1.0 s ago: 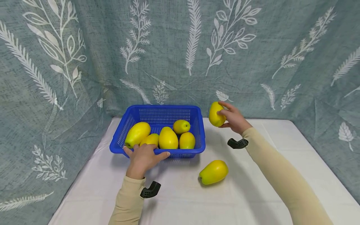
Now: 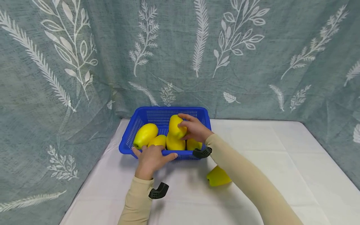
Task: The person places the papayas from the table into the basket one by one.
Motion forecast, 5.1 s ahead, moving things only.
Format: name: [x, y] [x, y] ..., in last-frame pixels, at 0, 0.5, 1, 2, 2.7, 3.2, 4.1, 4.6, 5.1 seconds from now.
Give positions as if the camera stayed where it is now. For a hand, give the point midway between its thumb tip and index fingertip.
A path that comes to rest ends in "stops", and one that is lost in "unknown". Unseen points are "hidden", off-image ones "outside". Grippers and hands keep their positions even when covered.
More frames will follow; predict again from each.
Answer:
yellow papaya: [177, 127] [166, 127] stops
yellow papaya: [219, 176] [219, 176] [219, 176] [219, 176] [219, 176] [226, 178] [225, 177] [240, 147] [215, 124]
right hand: [172, 119] [173, 123] [176, 123] [235, 139] [212, 155] [211, 165] [213, 167] [231, 138] [209, 116]

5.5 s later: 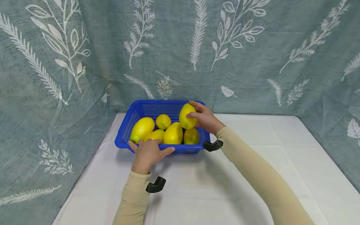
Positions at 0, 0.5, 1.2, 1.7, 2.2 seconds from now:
yellow papaya: [188, 116] [181, 117] [176, 116] stops
right hand: [181, 108] [172, 111] [169, 109] [174, 107] [221, 108]

